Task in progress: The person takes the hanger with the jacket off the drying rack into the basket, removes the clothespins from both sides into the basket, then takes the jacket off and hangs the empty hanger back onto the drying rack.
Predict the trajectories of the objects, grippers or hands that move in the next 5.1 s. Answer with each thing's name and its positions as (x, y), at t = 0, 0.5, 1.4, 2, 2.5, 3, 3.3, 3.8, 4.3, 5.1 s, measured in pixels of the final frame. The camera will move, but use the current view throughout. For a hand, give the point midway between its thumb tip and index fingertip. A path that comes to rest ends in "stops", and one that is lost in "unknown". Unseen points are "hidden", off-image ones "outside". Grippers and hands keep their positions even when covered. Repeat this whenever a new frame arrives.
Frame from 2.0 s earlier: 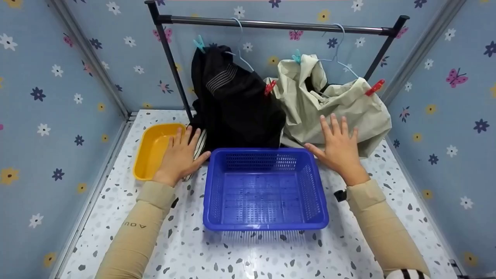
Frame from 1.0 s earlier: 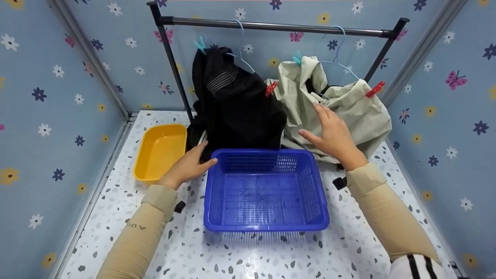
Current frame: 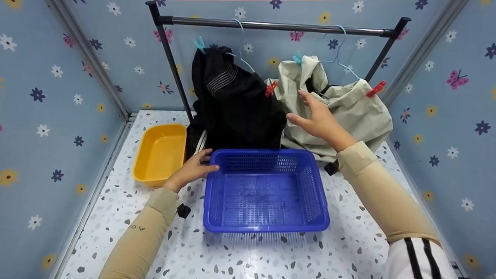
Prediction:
black jacket with white stripes: (236, 105) (236, 105) (237, 105) (238, 105) (242, 105) (247, 106) (250, 105) stops
light blue wire hanger: (239, 53) (239, 53) (241, 54) (242, 55) (250, 56) (256, 55) (260, 55) stops
teal clothespin: (200, 45) (200, 45) (200, 45) (194, 49) (201, 51) (206, 53) (209, 55) (212, 58) (212, 59) (204, 64)
red clothespin: (270, 89) (270, 89) (271, 89) (275, 87) (284, 85) (292, 84) (297, 82) (301, 81) stops
left hand: (210, 154) (210, 158) (210, 158) (210, 158) (210, 158) (209, 152) (206, 136) (200, 100) (196, 81) (196, 69)
right hand: (287, 100) (278, 99) (266, 96) (270, 91) (281, 90) (288, 88) (293, 86) (297, 84) (301, 82) (296, 84)

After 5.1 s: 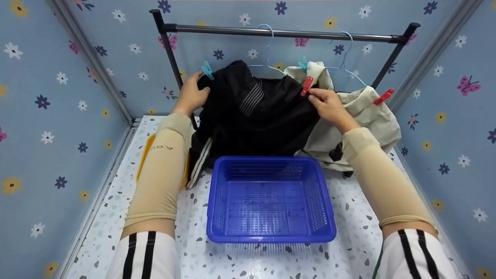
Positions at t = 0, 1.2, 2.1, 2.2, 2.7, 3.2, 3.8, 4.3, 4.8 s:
black jacket with white stripes: (257, 114) (252, 114) (248, 99) (249, 97) (256, 102) (262, 113) (266, 128) (270, 148) (267, 158)
light blue wire hanger: (267, 63) (265, 61) (268, 31) (270, 29) (277, 35) (283, 58) (288, 83) (286, 111) (283, 134)
teal clothespin: (208, 71) (200, 70) (192, 41) (192, 39) (196, 53) (202, 78) (207, 104) (212, 132) (216, 154)
red clothespin: (306, 86) (306, 85) (315, 61) (317, 59) (329, 62) (335, 80) (341, 104) (337, 129) (330, 150)
left hand: (199, 75) (191, 72) (184, 45) (183, 44) (188, 59) (194, 84) (199, 112) (204, 138) (209, 158)
right hand: (301, 91) (300, 92) (307, 68) (309, 66) (320, 70) (329, 87) (336, 110) (332, 135) (326, 155)

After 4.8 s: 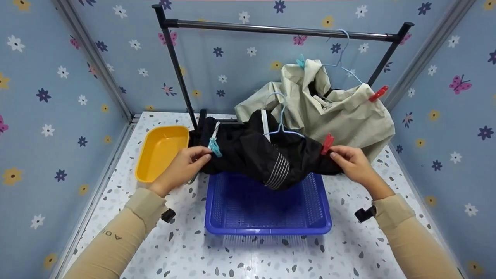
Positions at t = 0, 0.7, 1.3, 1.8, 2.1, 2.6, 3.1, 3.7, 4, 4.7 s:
black jacket with white stripes: (265, 152) (261, 161) (261, 162) stops
light blue wire hanger: (281, 129) (279, 148) (278, 151) stops
teal clothespin: (215, 147) (217, 165) (218, 168) (218, 171) (218, 171) (219, 171) (219, 174) (215, 169) (207, 162) (190, 151)
red clothespin: (327, 144) (320, 163) stops
left hand: (208, 152) (209, 169) (210, 171) (214, 165) (214, 166) (213, 166) (211, 170) (205, 165) (199, 158) (183, 148)
right hand: (323, 150) (316, 168) stops

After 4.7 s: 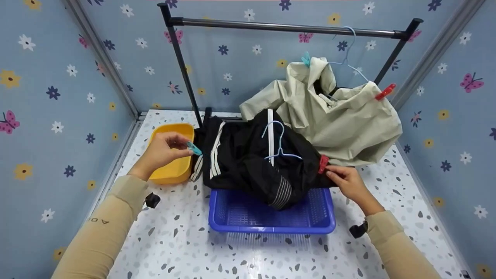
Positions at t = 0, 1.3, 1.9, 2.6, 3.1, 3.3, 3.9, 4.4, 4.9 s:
teal clothespin: (195, 149) (176, 152) (177, 158) (182, 164) stops
left hand: (187, 145) (172, 147) (175, 153) (176, 153) (174, 146) (175, 142) (187, 135) (206, 132) (226, 133)

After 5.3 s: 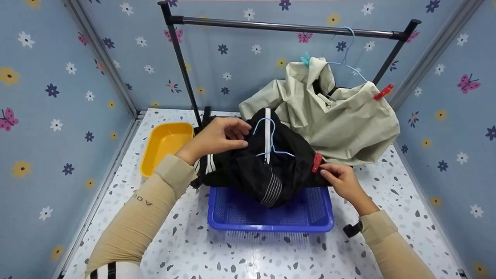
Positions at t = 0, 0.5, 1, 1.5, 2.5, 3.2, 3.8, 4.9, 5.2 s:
black jacket with white stripes: (260, 161) (260, 165) (261, 170) (264, 171) (272, 172) (271, 171) (265, 169) (262, 165) (262, 164)
light blue wire hanger: (273, 149) (276, 151) (265, 128) (267, 129) (268, 131) (270, 133) (271, 131) (272, 153) (274, 154)
red clothespin: (316, 163) (315, 163) (313, 163) (313, 163) (314, 166) (315, 159) (312, 146) (280, 135) (267, 132)
left hand: (244, 134) (273, 144) (295, 154) (309, 152) (310, 160) (312, 154) (307, 148) (277, 131) (263, 127)

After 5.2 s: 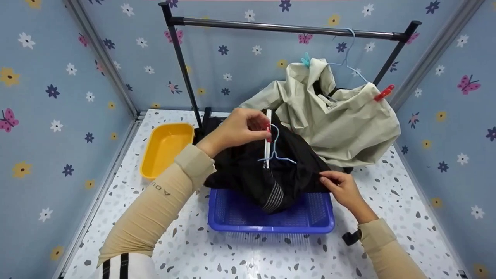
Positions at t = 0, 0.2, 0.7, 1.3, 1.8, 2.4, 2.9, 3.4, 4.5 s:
red clothespin: (268, 133) (258, 131) (234, 128) (200, 125) (178, 130) (171, 141) (172, 147) (176, 152) hidden
left hand: (264, 128) (254, 127) (230, 121) (196, 119) (176, 126) (172, 137) (174, 145) (176, 149) (191, 143)

